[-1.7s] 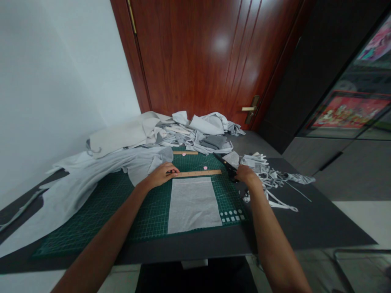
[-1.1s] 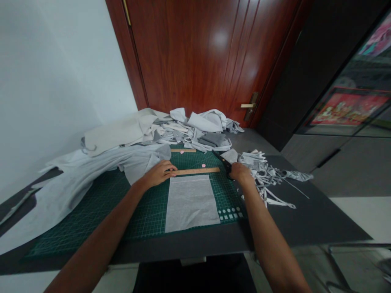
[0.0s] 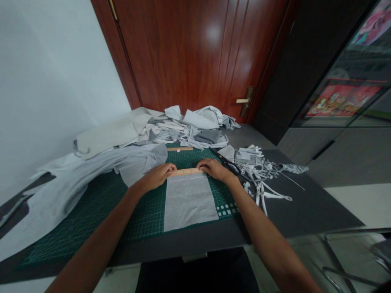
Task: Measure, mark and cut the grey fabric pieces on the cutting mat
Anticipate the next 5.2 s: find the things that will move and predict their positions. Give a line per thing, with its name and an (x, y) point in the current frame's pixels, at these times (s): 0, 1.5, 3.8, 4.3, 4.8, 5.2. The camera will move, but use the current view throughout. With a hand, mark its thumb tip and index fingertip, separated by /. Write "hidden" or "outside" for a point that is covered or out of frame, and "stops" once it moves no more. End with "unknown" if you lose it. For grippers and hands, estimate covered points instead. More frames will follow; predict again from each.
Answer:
left hand: (174, 171)/(176, 173) (183, 175)/(184, 175) unknown
right hand: (200, 169)/(197, 170) (206, 176)/(204, 172) stops

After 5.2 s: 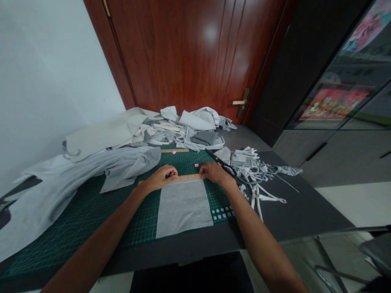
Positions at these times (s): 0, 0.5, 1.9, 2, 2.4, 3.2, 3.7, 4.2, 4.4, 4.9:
pink tailor's chalk: (197, 165) (197, 166) (162, 185) (162, 185) (163, 185) (164, 184) (168, 183) (172, 183) (174, 182) (179, 181)
right hand: (202, 178)/(201, 176) (197, 166)/(195, 164) (165, 185)/(162, 186) (165, 185)/(162, 186) (164, 185)/(162, 185) (168, 184)/(165, 184) (172, 184)/(167, 184) (174, 182)/(171, 183) (175, 182)/(172, 182) (182, 181)/(180, 180)

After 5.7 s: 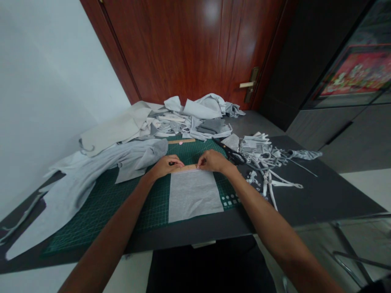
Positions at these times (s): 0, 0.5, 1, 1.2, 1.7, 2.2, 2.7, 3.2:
long wooden ruler: (186, 168) (186, 168) (185, 168) (184, 168) (185, 165) (182, 162) (182, 161) (184, 166)
pink tailor's chalk: (198, 168) (205, 166) (213, 166) (212, 164) (205, 153) stops
right hand: (201, 167)/(198, 168) (207, 167)/(206, 167) (215, 167)/(214, 167) (212, 164)/(211, 164) (220, 145)/(219, 146) (225, 153)/(229, 151) (208, 150)/(205, 147) (202, 163)/(200, 163)

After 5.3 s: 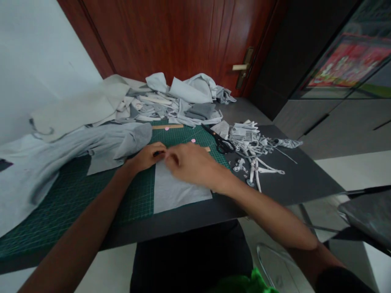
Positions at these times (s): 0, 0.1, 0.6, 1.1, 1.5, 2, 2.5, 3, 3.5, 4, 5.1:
long wooden ruler: (171, 153) (171, 154) (169, 156) (170, 156) (172, 156) (172, 157) (170, 155) (170, 156) (169, 157) (169, 156) (163, 152)
pink tailor's chalk: (193, 141) (193, 141) (192, 142) (187, 146) (157, 160) (157, 161) (158, 159) (164, 158) (173, 157) (184, 155) (193, 143)
left hand: (168, 154)/(169, 156) (168, 154)/(170, 156) (168, 155)/(169, 156) (167, 155)/(167, 157) (162, 157)/(159, 161) (162, 158)/(156, 161) (162, 155)/(159, 161) (163, 155)/(165, 159) (163, 155)/(166, 157) (162, 155)/(166, 157) (158, 149)/(162, 151)

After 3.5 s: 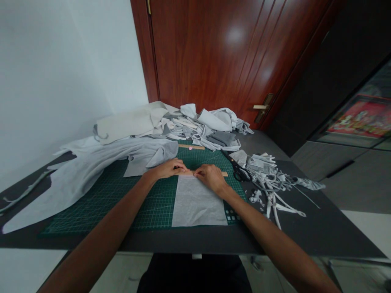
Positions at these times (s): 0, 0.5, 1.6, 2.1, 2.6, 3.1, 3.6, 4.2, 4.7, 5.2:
black scissors: (235, 166) (235, 166) (235, 166) (235, 166) (235, 166) (235, 165) (234, 164) (244, 159) (231, 159) (219, 159)
long wooden ruler: (191, 173) (192, 173) (186, 167) (197, 162) stops
pink tailor's chalk: (195, 175) (204, 175) (214, 164) (213, 161) stops
square grey fabric piece: (199, 201) (199, 201) (199, 201) (199, 201) (199, 201) (199, 201) (196, 200) (195, 201) (195, 199) (196, 193)
left hand: (187, 171)/(188, 173) (187, 171)/(188, 173) (183, 165)/(185, 167) (180, 154)/(185, 152) (203, 172)/(204, 174) (200, 176)/(203, 168) (202, 183)/(215, 173) (201, 181)/(210, 166) (199, 178)/(206, 163) (200, 172)/(204, 156)
right hand: (197, 174)/(195, 175) (206, 175)/(204, 176) (215, 163)/(215, 162) (219, 158)/(216, 155) (201, 170)/(196, 180) (244, 171)/(243, 171) (238, 173)/(238, 173) (243, 169)/(244, 168) (223, 173)/(227, 168) (212, 180)/(219, 173)

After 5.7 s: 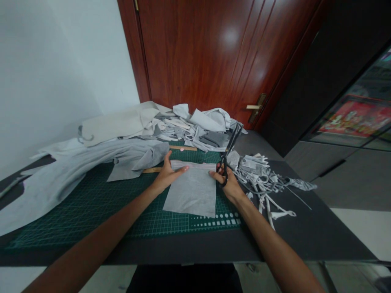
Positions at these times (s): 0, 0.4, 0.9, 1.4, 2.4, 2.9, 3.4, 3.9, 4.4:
black scissors: (225, 155) (225, 155) (218, 166) (215, 171) (208, 178) stops
square grey fabric piece: (192, 189) (193, 190) (166, 188) (165, 189) (167, 196) stops
left hand: (187, 167)/(174, 152) (192, 175)/(190, 169) (166, 170)/(162, 166) (167, 169)/(165, 166) (172, 173)/(168, 172) stops
right hand: (209, 173)/(216, 169) (208, 172)/(215, 170) (217, 180)/(222, 174) (220, 189)/(221, 179) (218, 198)/(219, 186) stops

